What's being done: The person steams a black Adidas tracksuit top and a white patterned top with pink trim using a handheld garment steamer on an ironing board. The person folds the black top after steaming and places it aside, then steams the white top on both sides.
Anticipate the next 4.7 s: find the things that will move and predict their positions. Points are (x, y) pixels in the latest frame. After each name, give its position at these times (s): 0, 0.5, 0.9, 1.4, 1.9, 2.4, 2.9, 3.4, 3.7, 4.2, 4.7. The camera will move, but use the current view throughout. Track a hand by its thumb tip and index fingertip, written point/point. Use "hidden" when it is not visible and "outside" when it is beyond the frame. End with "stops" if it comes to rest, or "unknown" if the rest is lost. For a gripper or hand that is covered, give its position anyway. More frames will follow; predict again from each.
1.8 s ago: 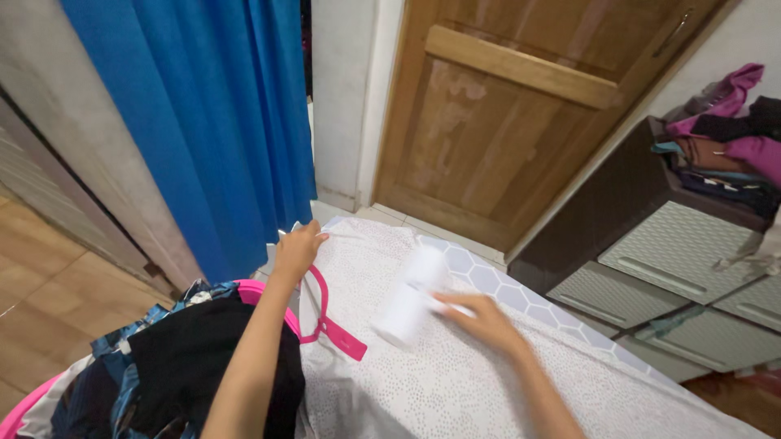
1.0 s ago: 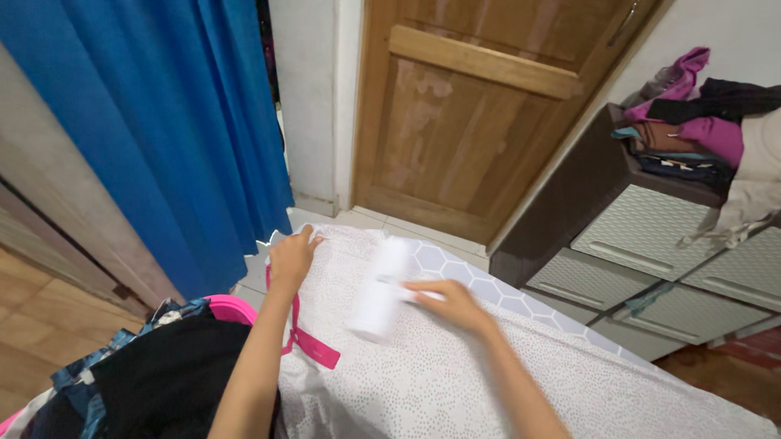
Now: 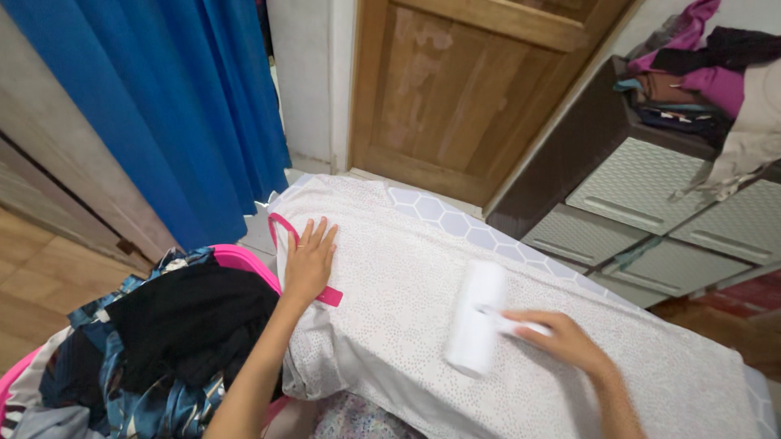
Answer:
white handheld roller-shaped garment steamer: (477, 316) (364, 293) (519, 361) (375, 251) (487, 269) (509, 292) (405, 254) (588, 336) (453, 268) (589, 332) (456, 287)
left hand: (334, 249)/(335, 227) (353, 253)/(353, 232) (357, 254)/(356, 231) (354, 225)/(358, 206) (376, 229)/(372, 205) (383, 218)/(380, 197) (381, 217)/(377, 195) (383, 217)/(380, 195) (404, 242)/(405, 225) (407, 261)/(413, 237) (438, 273)/(442, 249)
right hand: (510, 330)/(501, 316) (407, 303)/(399, 287) (548, 367)/(544, 360) (410, 248)/(426, 255) (519, 264)/(526, 273) (550, 295)/(548, 300) (447, 243)/(459, 253) (623, 339)/(630, 360) (494, 267)/(500, 279) (619, 336)/(616, 346) (499, 286)/(505, 295)

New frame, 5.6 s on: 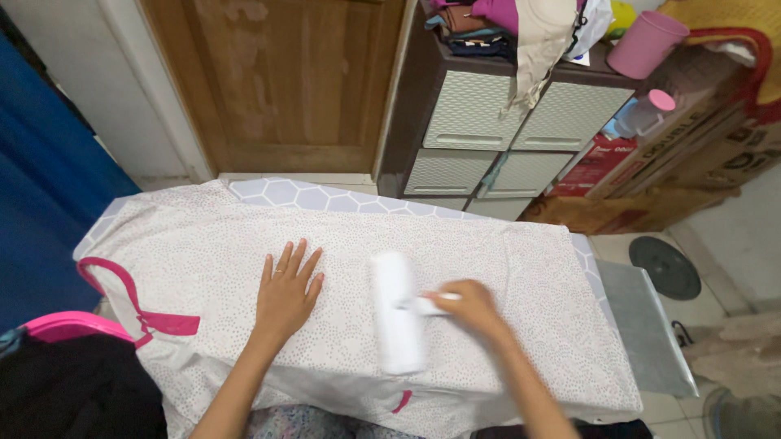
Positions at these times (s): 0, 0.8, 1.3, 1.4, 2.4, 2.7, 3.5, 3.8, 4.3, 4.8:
white handheld roller-shaped garment steamer: (398, 312) (456, 318) (482, 287) (412, 271) (451, 257) (587, 272) (640, 348) (515, 336) (650, 374) (515, 326)
left hand: (320, 278)/(317, 249) (393, 281)/(390, 251) (396, 276)/(391, 244) (391, 269)/(386, 238) (431, 255)/(425, 224) (431, 264)/(425, 232) (464, 307)/(463, 266) (485, 338)/(484, 302) (489, 339)/(490, 300) (482, 340)/(478, 295)
right hand: (431, 301)/(439, 310) (492, 302)/(504, 309) (515, 271)/(526, 281) (445, 252)/(458, 256) (485, 241)/(495, 243) (612, 260)/(629, 270) (678, 350)/(693, 364) (563, 327)/(573, 335) (693, 377)/(708, 390) (559, 317)/(560, 318)

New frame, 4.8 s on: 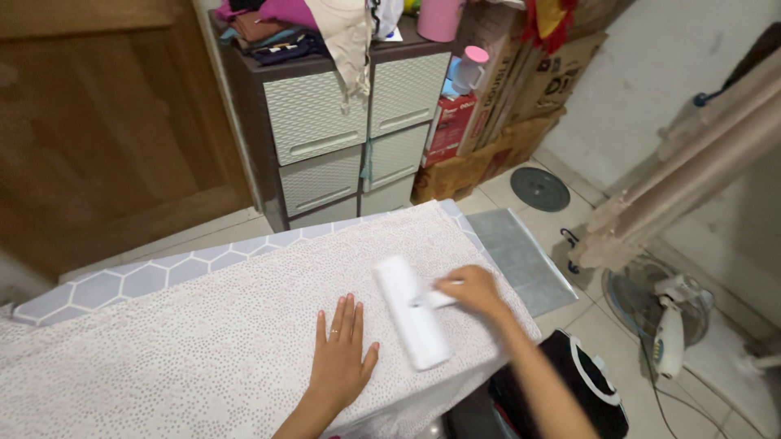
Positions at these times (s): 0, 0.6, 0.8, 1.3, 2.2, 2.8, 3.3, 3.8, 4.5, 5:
white handheld roller-shaped garment steamer: (412, 311) (374, 289) (375, 284) (404, 251) (354, 291) (488, 264) (476, 297) (218, 360) (274, 324) (162, 359)
left hand: (376, 344)/(357, 303) (352, 317)/(336, 281) (331, 303)/(315, 268) (326, 293)/(308, 257) (317, 296)/(308, 267) (327, 324)/(312, 288) (332, 328)/(318, 291) (188, 375)/(167, 342) (83, 419)/(43, 396) outside
right hand: (444, 287)/(448, 285) (404, 257)/(419, 260) (401, 257)/(413, 257) (429, 228)/(445, 231) (384, 260)/(400, 259) (514, 255)/(528, 261) (503, 288)/(512, 292) (261, 326)/(296, 321) (300, 296)/(324, 296) (196, 325)/(227, 322)

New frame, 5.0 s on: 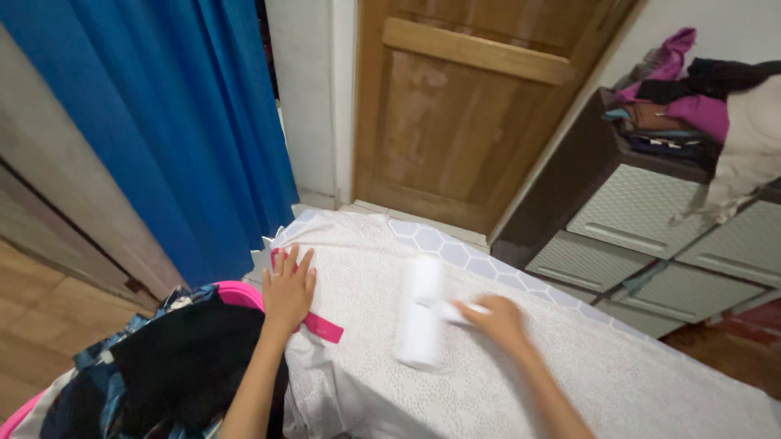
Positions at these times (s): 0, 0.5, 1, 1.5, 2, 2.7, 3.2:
white handheld roller-shaped garment steamer: (422, 310) (390, 300) (438, 289) (361, 277) (603, 361) (652, 395) (506, 382)
left hand: (313, 273)/(309, 250) (312, 239)/(309, 222) (308, 212)/(300, 213) (325, 211)/(317, 207) (320, 214)/(312, 205) (428, 301)/(421, 269) (467, 325)/(468, 294)
right hand: (460, 309)/(473, 322) (427, 287)/(438, 293) (470, 287)/(484, 297) (401, 270)/(417, 274) (640, 369)/(646, 382) (691, 404)/(688, 417) (568, 387)/(577, 390)

